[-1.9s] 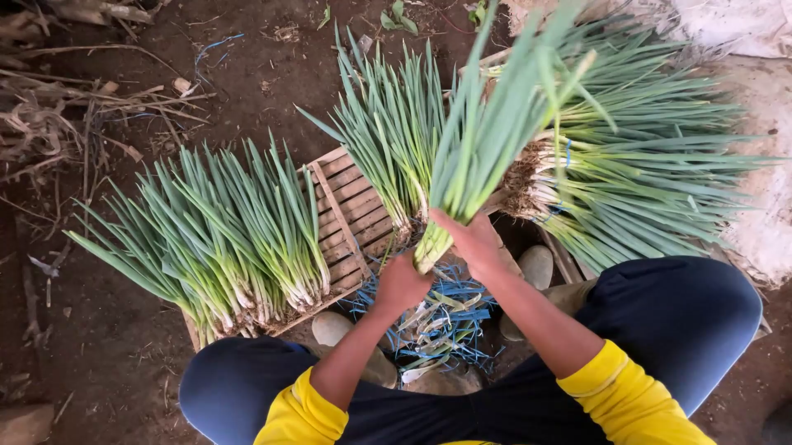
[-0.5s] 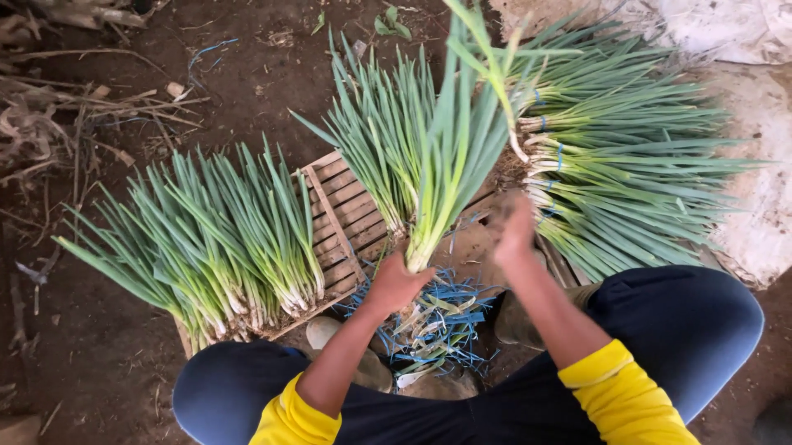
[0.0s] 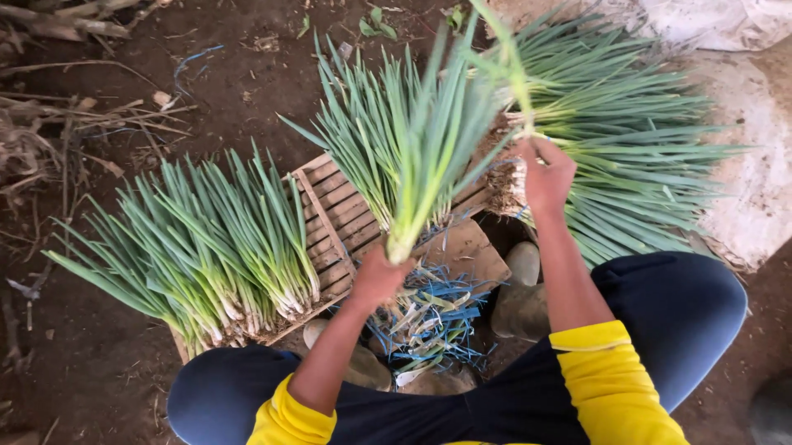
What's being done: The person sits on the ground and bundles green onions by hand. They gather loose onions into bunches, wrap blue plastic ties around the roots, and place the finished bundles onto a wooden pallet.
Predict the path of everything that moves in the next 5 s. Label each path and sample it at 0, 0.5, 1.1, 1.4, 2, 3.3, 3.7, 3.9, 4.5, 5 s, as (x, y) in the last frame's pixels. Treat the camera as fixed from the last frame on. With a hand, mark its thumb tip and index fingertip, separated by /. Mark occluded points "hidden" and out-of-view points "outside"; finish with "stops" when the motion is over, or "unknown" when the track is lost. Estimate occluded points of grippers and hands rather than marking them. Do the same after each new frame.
bunch of green onions: (427, 155) (339, 120) (355, 126) (362, 123) (415, 136) (442, 148) (402, 139) (395, 140) (388, 156) (393, 168)
single green onion: (519, 82) (572, 112) hidden hidden hidden hidden hidden hidden hidden hidden
blue plastic tie: hidden hidden hidden hidden hidden (376, 245) (361, 235) (361, 232) (384, 233) (401, 243)
left hand: (421, 261)/(399, 254) (366, 224)/(368, 223) (380, 234)/(377, 231) (383, 239)/(380, 235) (406, 243)/(391, 240) (418, 267)/(398, 231) (408, 244)/(401, 257) (404, 241)/(396, 259) (391, 222)/(395, 241) (390, 229)/(397, 249)
right hand: (523, 146)/(518, 145) (542, 150)/(544, 150) (428, 190)/(429, 186) (420, 178)/(438, 168) (412, 207)/(406, 216) (408, 236)/(419, 203) (405, 244)/(401, 238) (408, 242)/(407, 235) (407, 234)/(402, 229) (407, 243)/(405, 235)

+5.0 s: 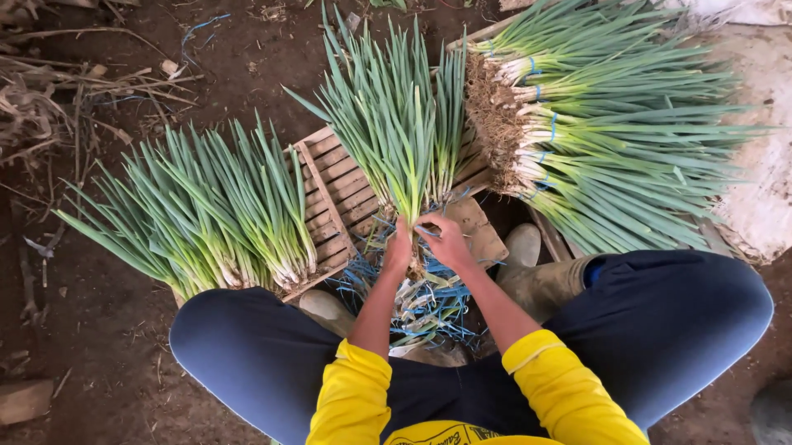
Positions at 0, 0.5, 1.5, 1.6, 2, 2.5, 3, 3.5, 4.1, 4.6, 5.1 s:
bunch of green onions: (406, 151) (409, 160) (413, 164) (413, 165) (412, 166) (412, 163) (409, 158) (410, 159) (412, 162) (412, 158) (412, 155)
blue plastic tie: (411, 227) (416, 237) (416, 245) (416, 246) (416, 246) (418, 245) stops
left hand: (400, 213)/(406, 234) (401, 229)/(410, 244) (412, 240)/(408, 253) (411, 243)/(410, 248) (415, 247)/(413, 245) (416, 249)/(413, 246) (416, 248)/(407, 237) (416, 250)/(408, 237) (418, 250)/(409, 237) (418, 247)/(417, 238) (414, 244)/(412, 238)
right hand: (416, 228)/(414, 220) (415, 236)/(415, 230) (423, 248)/(423, 244) (421, 247)/(420, 243) (421, 247)/(419, 242) (421, 249)/(418, 245) (420, 245)/(416, 239) (420, 247)/(418, 242) (423, 246)/(418, 244) (423, 246)/(420, 241) (418, 250)/(420, 242)

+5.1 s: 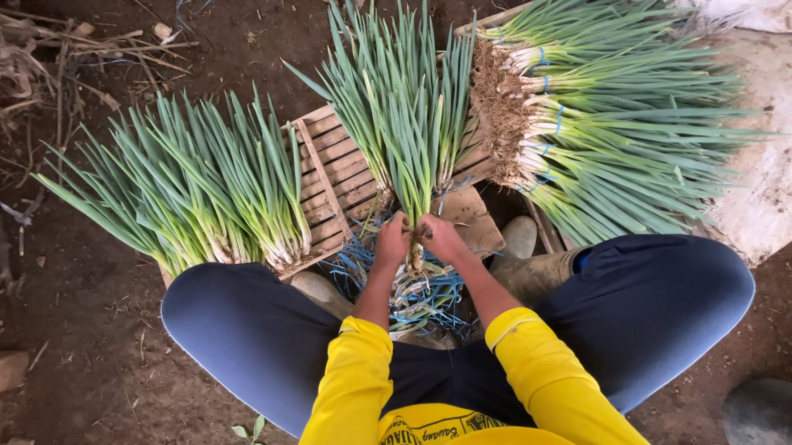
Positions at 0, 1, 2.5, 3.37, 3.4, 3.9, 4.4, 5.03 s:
left hand: (409, 233)/(408, 226) (410, 233)/(413, 232) (404, 240)/(403, 237) (405, 243)/(404, 240) stops

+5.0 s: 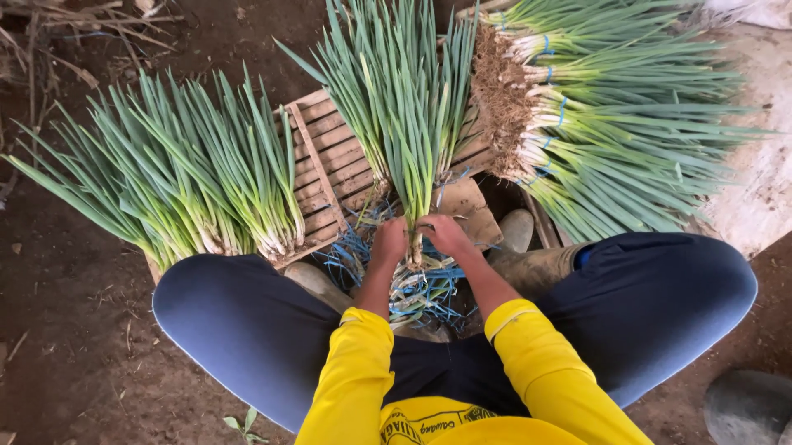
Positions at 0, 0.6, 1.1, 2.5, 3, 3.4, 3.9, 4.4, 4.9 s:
left hand: (404, 229)/(401, 233) (408, 221)/(408, 219) (411, 222)/(408, 215) (412, 225)/(411, 224) stops

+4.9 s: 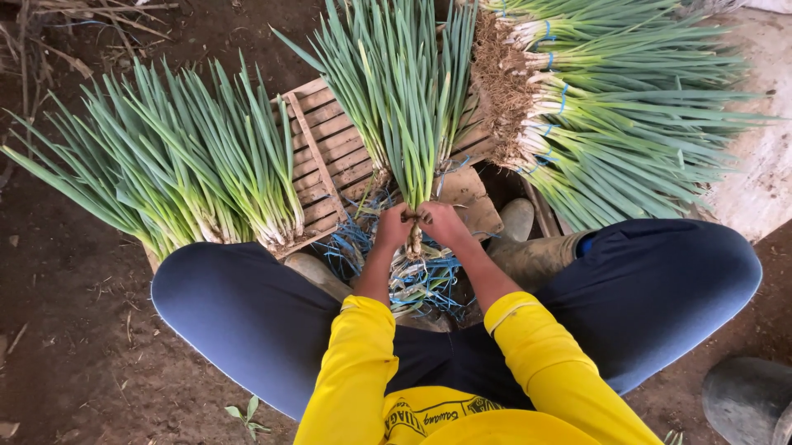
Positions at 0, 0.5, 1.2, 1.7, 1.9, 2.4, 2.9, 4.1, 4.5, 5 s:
left hand: (412, 220)/(412, 220) (413, 221)/(412, 219) (413, 218)/(412, 217) (411, 217)/(412, 217) (411, 217)/(412, 217) (410, 216)/(412, 216) (410, 215)/(413, 216) (403, 215)/(403, 216) (398, 210)/(397, 213) (418, 201)/(399, 210)
right hand: (418, 220)/(419, 215) (417, 221)/(420, 215) (413, 219)/(422, 219) (418, 224)/(421, 220) (416, 225)/(421, 221) (415, 223)/(422, 217) (414, 220)/(418, 216) (422, 223)/(429, 220) (427, 219)/(430, 221) (412, 189)/(414, 199)

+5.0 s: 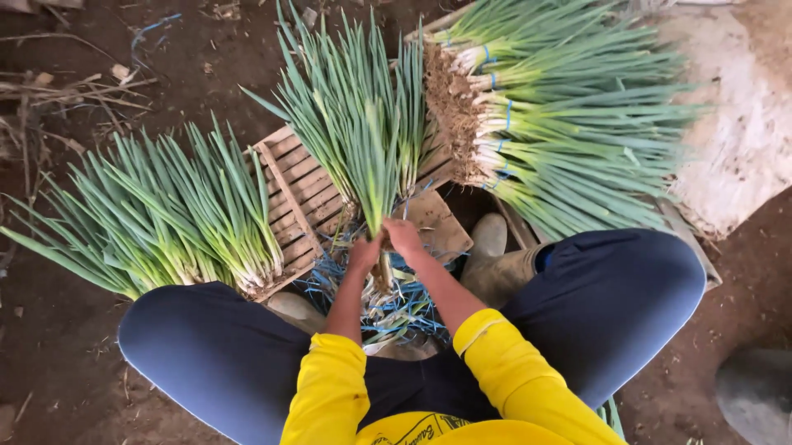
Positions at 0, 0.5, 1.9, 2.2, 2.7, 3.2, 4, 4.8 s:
bunch of green onions: (372, 161) (358, 166) (539, 157) (577, 122) (619, 114) (590, 88) stops
blue plastic tie: (377, 244) (369, 239) (437, 172) (494, 110) (531, 102) (522, 83) stops
left hand: (385, 230)/(370, 240) (384, 227)/(374, 228) (376, 278)/(371, 286) (396, 287)/(396, 289) (410, 278)/(418, 261) (405, 269)/(421, 254) (223, 220)/(230, 203) (232, 214)/(222, 202)
right hand: (372, 221)/(378, 229) (404, 189)/(398, 203) (518, 144)/(511, 137) (590, 100)/(564, 90) (614, 71)/(594, 95) (539, 105)/(548, 109) (367, 150)/(372, 157) (347, 198)/(360, 181)

